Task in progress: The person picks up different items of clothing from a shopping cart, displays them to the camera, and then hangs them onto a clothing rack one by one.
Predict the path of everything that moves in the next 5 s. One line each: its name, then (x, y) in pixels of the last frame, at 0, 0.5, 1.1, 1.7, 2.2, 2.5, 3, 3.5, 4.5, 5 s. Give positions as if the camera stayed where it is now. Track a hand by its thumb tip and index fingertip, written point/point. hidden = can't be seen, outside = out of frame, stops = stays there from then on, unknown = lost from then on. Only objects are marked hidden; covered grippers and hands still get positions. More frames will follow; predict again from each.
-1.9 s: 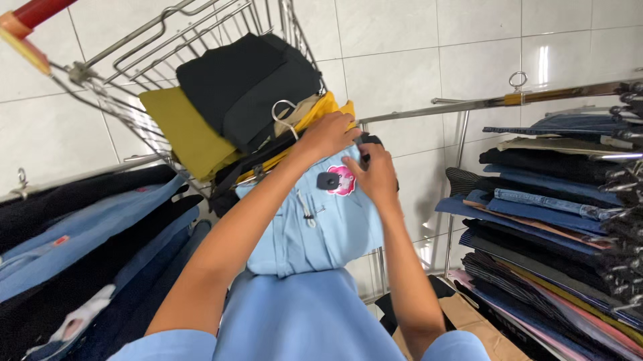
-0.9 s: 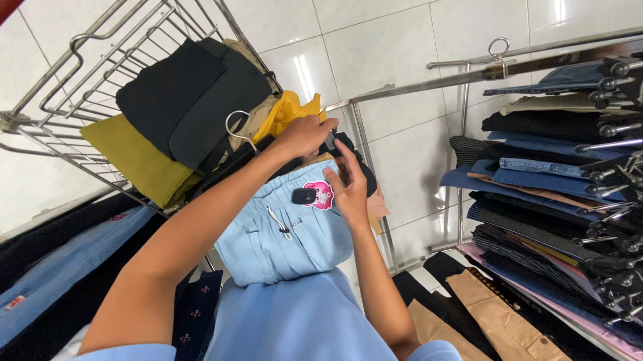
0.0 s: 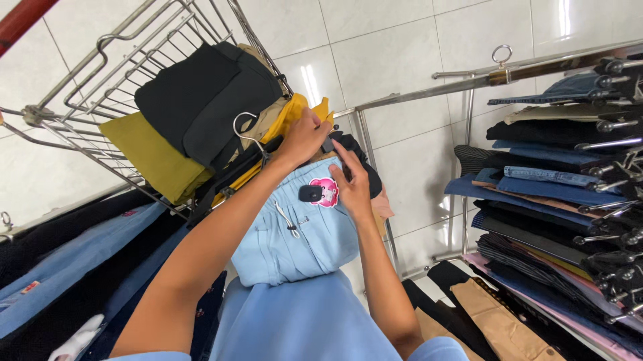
light blue pants: (294, 226) (290, 228) (292, 229) (293, 230) (294, 228) (297, 229) (286, 235) (286, 255) outside outside
black clip hanger: (269, 161) (265, 162) (269, 159) (274, 162) (276, 163) (271, 161) (265, 171) (277, 190) outside outside
left hand: (325, 123)/(314, 123) (322, 124)/(313, 134) (330, 112)/(317, 129) (335, 117)/(323, 136) (338, 118)/(325, 138) (330, 116)/(310, 138) (231, 211)/(210, 188) (232, 222)/(223, 203) (281, 286)/(278, 292) (328, 312)/(322, 305)
right hand: (329, 166)/(332, 142) (329, 170)/(332, 147) (330, 172)/(336, 160) (331, 169)/(338, 158) (334, 166)/(339, 158) (334, 159)/(337, 150) (257, 165)/(265, 149) (277, 181)/(278, 164) outside outside

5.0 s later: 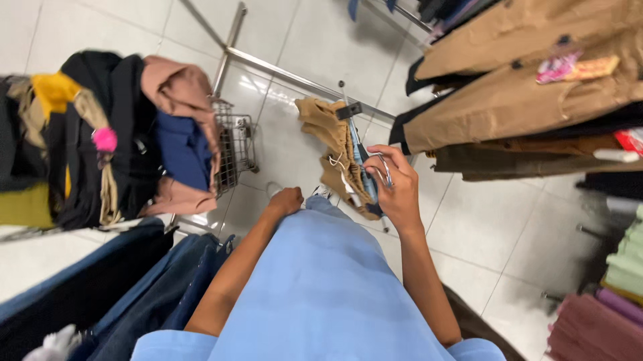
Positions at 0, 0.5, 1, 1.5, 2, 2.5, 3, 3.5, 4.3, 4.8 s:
light blue pants: (364, 170) (480, 134) (601, 92) outside outside outside stops
tan cargo pants: (334, 150) (459, 116) (556, 67) (574, 55) (539, 54) outside (526, 77) (532, 73) (542, 74) (526, 63)
black clip hanger: (362, 155) (500, 139) outside outside outside outside stops
left hand: (302, 200)/(298, 200) (370, 138)/(368, 139) (507, 19)/(505, 24) outside outside outside outside outside outside (478, 56)/(489, 49)
right hand: (369, 163)/(364, 168) (503, 152)/(491, 149) outside/(636, 94) outside outside outside (552, 123)/(550, 143) (563, 128)/(563, 146) (566, 126)/(568, 146) (495, 127)/(509, 150)

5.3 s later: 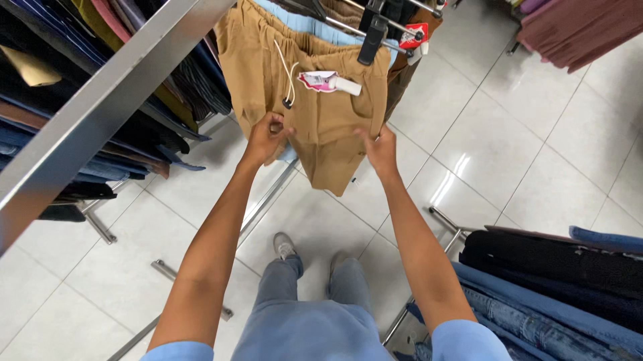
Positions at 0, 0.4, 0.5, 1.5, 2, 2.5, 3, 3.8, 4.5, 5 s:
tan cargo pants: (306, 100) (308, 109) (309, 109) (311, 123) (314, 132) (315, 134) (315, 138) (315, 146) (300, 90) (300, 90)
left hand: (293, 127)/(282, 122) (299, 135)/(287, 130) (300, 143)/(289, 134) (304, 155)/(302, 148) (308, 164)/(306, 157) (300, 164)/(302, 161) (310, 188)/(305, 178) (304, 183)/(300, 181) (299, 209)/(297, 210) (296, 259)/(294, 257)
right hand: (358, 127)/(366, 126) (355, 134)/(363, 128) (350, 142)/(361, 130) (360, 147)/(360, 141) (345, 164)/(355, 156) (350, 167)/(351, 161) (345, 173)/(348, 171) (342, 184)/(347, 184) (353, 206)/(350, 207) (340, 270)/(340, 273)

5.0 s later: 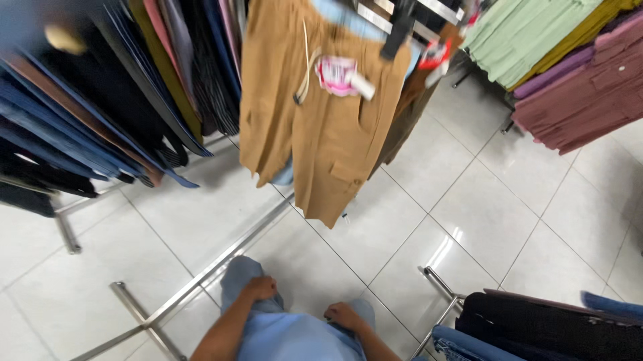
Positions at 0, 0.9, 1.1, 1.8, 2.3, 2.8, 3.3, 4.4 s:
black clip hanger: hidden hidden hidden hidden outside outside (122, 351) outside
left hand: (279, 291)/(278, 289) (246, 258)/(254, 260) (210, 264)/(214, 261) unknown
right hand: (327, 313)/(327, 318) (321, 225)/(317, 226) (298, 214)/(301, 216) outside outside outside outside/(97, 359) outside

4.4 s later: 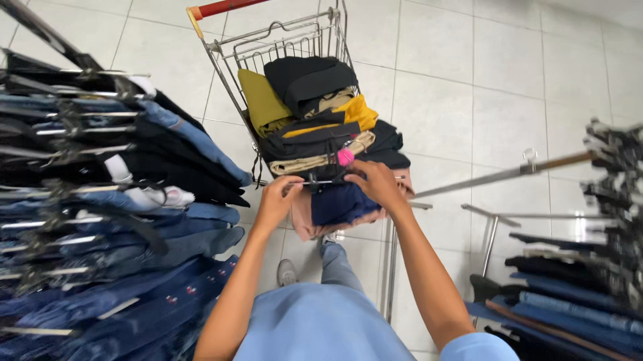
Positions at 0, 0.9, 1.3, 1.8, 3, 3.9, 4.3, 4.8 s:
black clip hanger: (342, 180) (327, 134) (327, 134) (327, 134) (327, 134) hidden hidden hidden
black buttoned pants: (309, 82) (309, 82) (302, 78) (304, 75) (331, 176) (343, 314) (344, 354) outside
left hand: (302, 185)/(306, 180) (284, 124)/(280, 119) (294, 104)/(293, 67) (283, 87)/(287, 57) (307, 187)/(319, 158) (321, 323)/(332, 303) outside/(336, 350) outside
right hand: (346, 177)/(353, 174) (327, 110)/(328, 104) (322, 93)/(306, 72) (321, 57)/(309, 48) (360, 179)/(346, 160) (351, 348)/(365, 326) outside outside

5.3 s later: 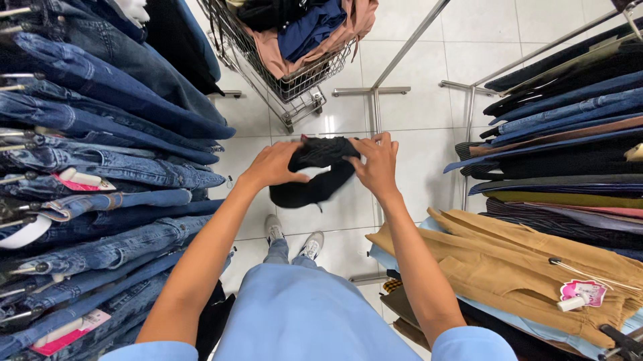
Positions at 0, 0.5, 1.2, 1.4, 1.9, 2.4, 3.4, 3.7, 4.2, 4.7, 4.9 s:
black buttoned pants: (316, 168) (336, 153) (314, 157) (306, 161) (313, 145) (323, 135) (319, 121) (310, 65) (296, 0) outside outside
left hand: (307, 183)/(299, 155) (319, 152)/(314, 133) (320, 138)/(330, 124) (314, 135)/(325, 120) (290, 114)/(301, 96) (296, 131)/(305, 105) (289, 95)/(284, 79) (272, 29)/(263, 14) outside outside outside
right hand: (349, 158)/(346, 142) (347, 141)/(348, 134) (341, 157)/(340, 136) (331, 155)/(338, 145) (347, 147)/(352, 137) (360, 123)/(360, 113) (364, 97)/(359, 85) (348, 21)/(340, 9) outside outside outside

